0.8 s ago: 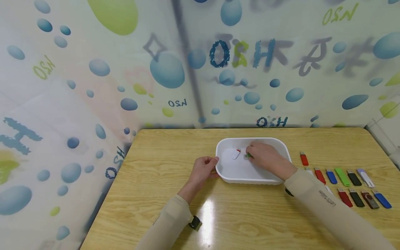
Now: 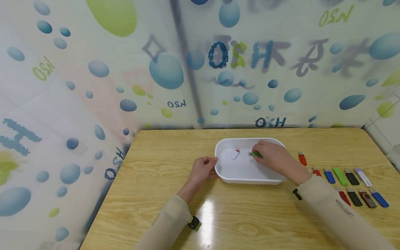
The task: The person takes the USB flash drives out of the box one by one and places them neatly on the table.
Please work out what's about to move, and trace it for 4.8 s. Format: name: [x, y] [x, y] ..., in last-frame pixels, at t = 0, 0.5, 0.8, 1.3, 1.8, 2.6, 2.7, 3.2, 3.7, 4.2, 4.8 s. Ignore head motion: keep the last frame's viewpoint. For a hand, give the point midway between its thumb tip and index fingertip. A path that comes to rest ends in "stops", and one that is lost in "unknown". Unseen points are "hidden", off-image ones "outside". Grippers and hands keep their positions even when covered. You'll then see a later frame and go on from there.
green USB flash drive: [256, 154] [270, 154] [280, 153] [298, 148] [308, 145] [314, 147] [313, 148] [311, 158] stops
right hand: [251, 158] [263, 156] [274, 156] [292, 151] [304, 150] [311, 153] [310, 155] [309, 160] [310, 160] [311, 159] [304, 145]

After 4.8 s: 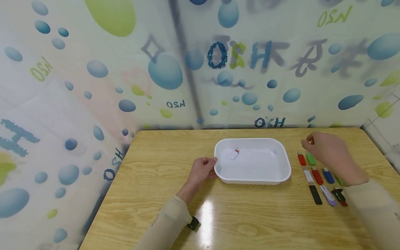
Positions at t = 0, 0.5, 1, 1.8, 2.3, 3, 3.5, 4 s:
right hand: [303, 145] [274, 142] [249, 144] [233, 153] [230, 155] [230, 155] [234, 155] [238, 157]

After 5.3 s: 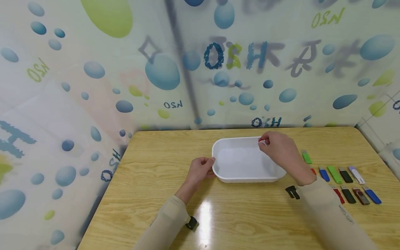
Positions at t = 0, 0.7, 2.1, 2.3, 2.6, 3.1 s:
white and red USB flash drive: [262, 142] [292, 139] [324, 144] [323, 145] [320, 149] [317, 158]
right hand: [258, 145] [287, 141] [322, 146] [321, 148] [317, 150] [314, 157]

